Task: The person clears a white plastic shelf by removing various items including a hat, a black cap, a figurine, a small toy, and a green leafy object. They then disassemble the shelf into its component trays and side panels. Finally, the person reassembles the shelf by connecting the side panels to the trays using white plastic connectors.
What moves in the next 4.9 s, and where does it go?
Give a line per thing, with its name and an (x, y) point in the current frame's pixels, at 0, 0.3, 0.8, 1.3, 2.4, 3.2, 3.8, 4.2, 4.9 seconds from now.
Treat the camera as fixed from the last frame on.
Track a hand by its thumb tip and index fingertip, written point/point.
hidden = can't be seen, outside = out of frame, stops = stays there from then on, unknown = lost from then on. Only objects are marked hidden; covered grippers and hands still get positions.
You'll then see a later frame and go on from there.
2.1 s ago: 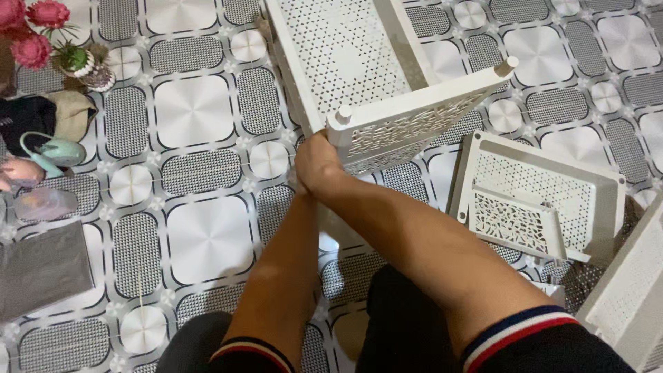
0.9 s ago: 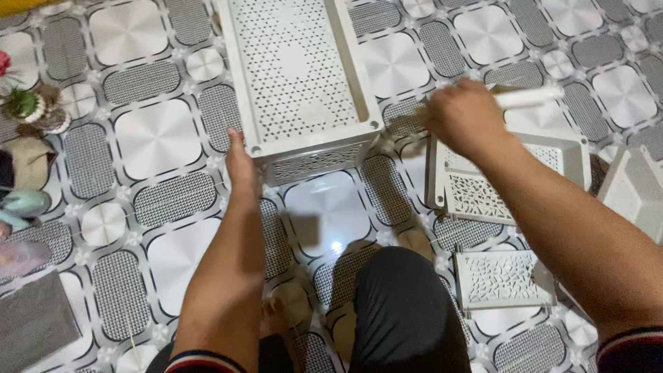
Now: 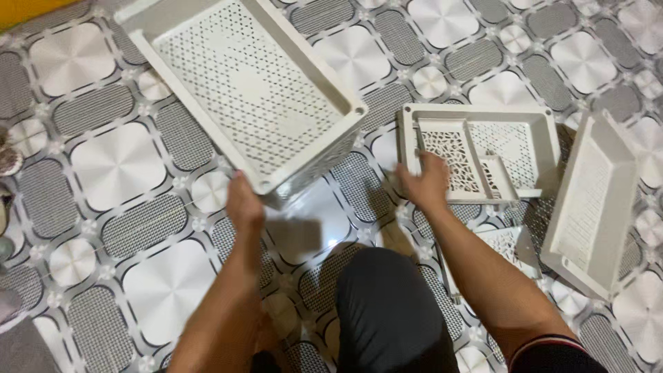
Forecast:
white shelf frame with perforated trays: (249, 91) (261, 88) (272, 90) (281, 74) (310, 47) (283, 57) (293, 49) (302, 43) (273, 18)
white lattice side panel: (451, 161) (414, 154) stops
white lattice side panel: (140, 8) (140, 8) (140, 8) (110, 101) (162, 58) (138, 80) (170, 80) (175, 79) (294, 86)
left hand: (244, 176)/(244, 174) (295, 177)/(297, 170) (192, 166)/(144, 153) (241, 177)/(204, 153) (277, 150)/(242, 130) (168, 85)/(211, 81) (196, 99)/(196, 92) (181, 82)/(152, 47) (256, 125)/(230, 104)
right hand: (396, 168)/(420, 154) (321, 157)/(352, 125) (349, 99)/(373, 73) (294, 152)/(306, 121) (236, 143)/(244, 139) (249, 156)/(239, 138) (256, 165)/(261, 138) (261, 163)/(262, 135) (365, 115)/(379, 82)

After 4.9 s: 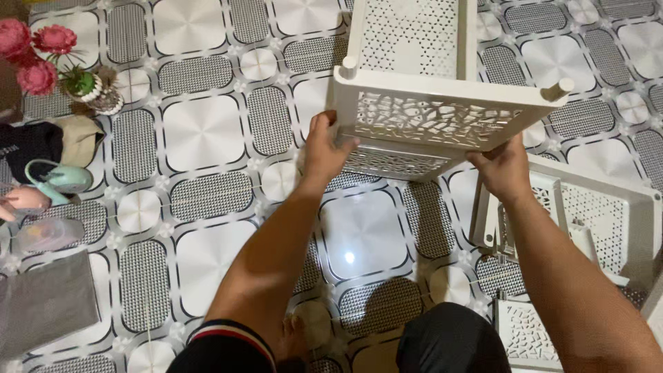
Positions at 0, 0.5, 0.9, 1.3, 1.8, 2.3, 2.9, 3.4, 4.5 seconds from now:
white shelf frame with perforated trays: (409, 41) (406, 32) (409, 29) (417, 32) (423, 36) (413, 46) (386, 63) stops
white lattice side panel: (435, 116) (442, 105) (462, 97) (474, 94) (482, 98) (472, 111) (473, 101) (465, 99) (457, 100)
left hand: (359, 139)/(340, 113) (352, 128)/(348, 104) (362, 130)/(359, 121) (366, 136)/(361, 119) (361, 133)/(363, 122) (379, 147)/(361, 128) (385, 153)/(375, 141) (374, 150)/(376, 138) (375, 148)/(372, 131)
right hand: (469, 154)/(493, 125) (314, 112)/(317, 96) (352, 119)/(350, 101) (354, 113)/(354, 98) (355, 102)/(337, 83) (421, 176)/(446, 150) (388, 155)/(426, 140) (384, 152)/(421, 139) (381, 169)/(396, 143)

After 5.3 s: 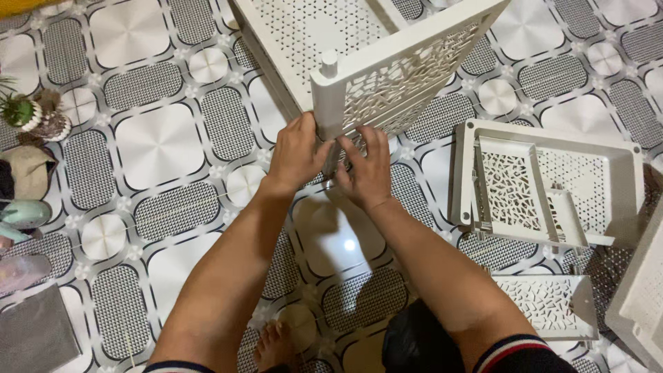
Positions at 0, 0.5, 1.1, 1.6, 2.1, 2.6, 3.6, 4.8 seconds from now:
white shelf frame with perforated trays: (321, 33) (318, 35) (323, 40) (316, 37) (300, 42) (302, 44) (296, 51) (296, 51)
white lattice side panel: (406, 70) (403, 70) (405, 66) (401, 63) (400, 58) (400, 60) (352, 69) (398, 37)
left hand: (331, 142)/(316, 126) (328, 141)/(312, 112) (323, 136)/(313, 113) (329, 136)/(312, 122) (323, 122)/(308, 99) (327, 130)/(312, 90) (300, 132)/(250, 89) (281, 81)/(293, 71)
right hand: (340, 165)/(342, 137) (331, 171)/(338, 134) (335, 167)/(336, 133) (341, 170)/(340, 131) (336, 168)/(337, 128) (432, 82)/(459, 51) (411, 100)/(411, 81) (468, 89)/(461, 92)

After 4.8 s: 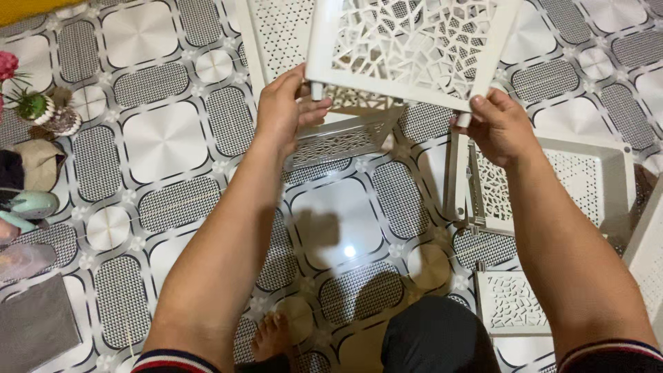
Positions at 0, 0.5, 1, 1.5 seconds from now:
white lattice side panel: (412, 39) (439, 44) (433, 61) (431, 102)
left hand: (296, 74)/(308, 66) (351, 88)/(330, 43) (353, 95)/(334, 52) (365, 100)/(353, 73)
right hand: (477, 95)/(469, 98) (517, 97)/(499, 99) (514, 114)/(496, 119) (494, 167)/(473, 164)

